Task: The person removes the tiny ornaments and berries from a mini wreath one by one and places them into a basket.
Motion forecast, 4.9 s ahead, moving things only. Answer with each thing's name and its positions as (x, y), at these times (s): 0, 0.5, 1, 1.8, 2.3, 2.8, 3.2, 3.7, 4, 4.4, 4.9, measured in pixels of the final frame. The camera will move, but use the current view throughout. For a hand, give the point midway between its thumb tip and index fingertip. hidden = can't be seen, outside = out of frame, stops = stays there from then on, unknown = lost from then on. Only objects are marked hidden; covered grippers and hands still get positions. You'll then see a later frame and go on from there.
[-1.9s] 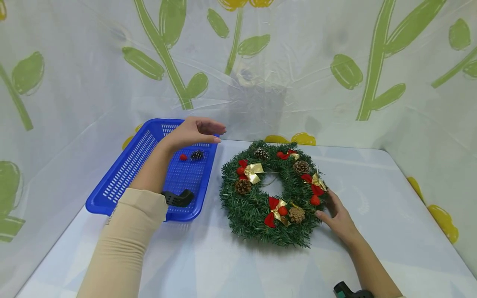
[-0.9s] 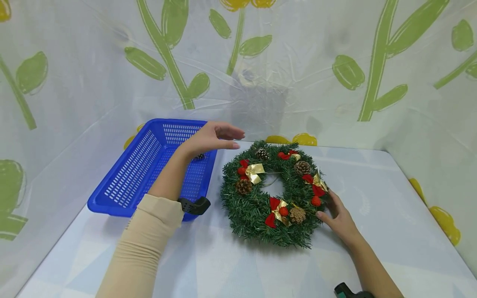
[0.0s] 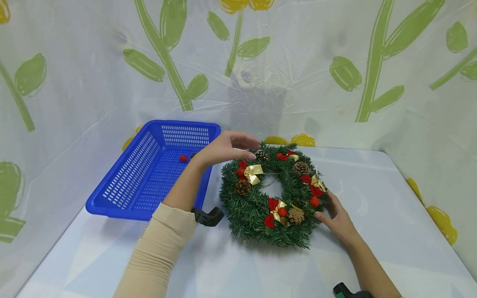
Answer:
small red berry ornament: (282, 212) (282, 212) (282, 212) (282, 212) (282, 212) (282, 212) (282, 212) (282, 212) (281, 211) (283, 208) (283, 202)
left hand: (255, 150) (270, 160) (283, 172) (283, 189) (288, 198) (289, 206) (287, 210) (285, 214) (285, 213) (287, 211) (287, 203)

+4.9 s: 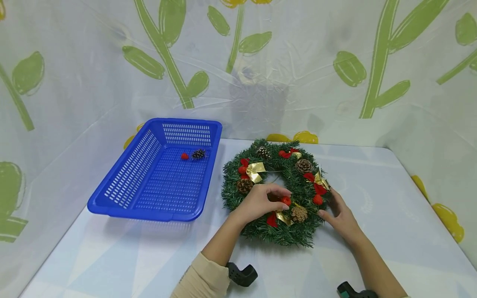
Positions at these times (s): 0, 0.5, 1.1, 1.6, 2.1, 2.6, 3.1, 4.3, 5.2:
small red berry ornament: (286, 201) (284, 196) (281, 190) (275, 185) (265, 178) (256, 175) (253, 165) (234, 161) (205, 155)
left hand: (290, 202) (286, 196) (284, 192) (277, 187) (267, 180) (258, 174) (256, 167) (234, 162) (204, 157)

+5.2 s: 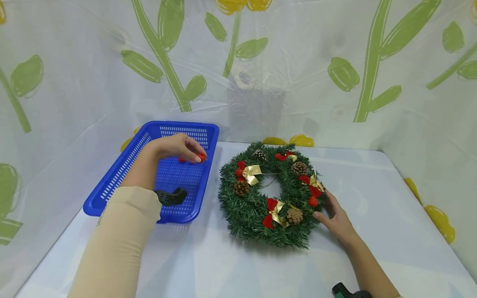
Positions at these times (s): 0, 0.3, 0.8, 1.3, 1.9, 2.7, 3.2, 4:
small red berry ornament: (202, 157) (198, 154) (182, 157) (174, 160) (171, 166) (179, 167) stops
left hand: (201, 159) (196, 158) (180, 160) (173, 163) (170, 169) (175, 167) (173, 163) (178, 149)

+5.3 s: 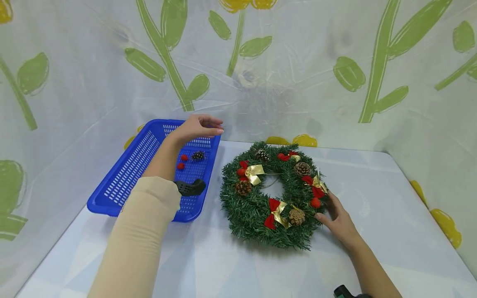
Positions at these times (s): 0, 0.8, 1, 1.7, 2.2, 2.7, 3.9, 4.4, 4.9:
left hand: (220, 128) (249, 134) (257, 136) (279, 167) (290, 194) (299, 205) (302, 217) stops

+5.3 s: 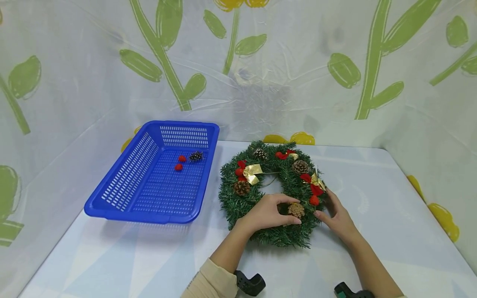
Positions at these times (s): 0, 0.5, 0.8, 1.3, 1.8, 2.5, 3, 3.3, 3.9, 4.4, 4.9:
light brown pine cone: (296, 210) (295, 209) (293, 204) (284, 199) (278, 190) (267, 176) (260, 171) (255, 164) (234, 151) (215, 148) (198, 147)
left hand: (300, 213) (299, 211) (295, 206) (287, 200) (281, 192) (269, 178) (261, 173) (257, 166) (234, 153) (216, 150) (199, 147)

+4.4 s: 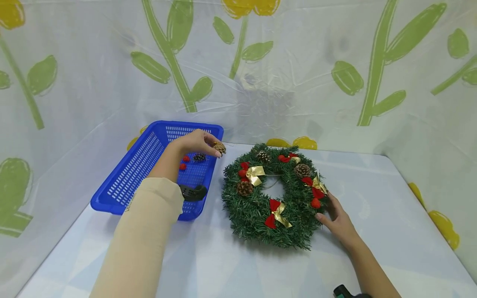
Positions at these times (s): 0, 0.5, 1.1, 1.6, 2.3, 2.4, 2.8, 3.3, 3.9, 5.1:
light brown pine cone: (219, 149) (203, 147) (191, 154) (193, 163) (195, 168) (195, 168) (204, 162) stops
left hand: (220, 150) (204, 148) (190, 154) (192, 164) (193, 168) (193, 168) (192, 163) (191, 153) (205, 143) (246, 148)

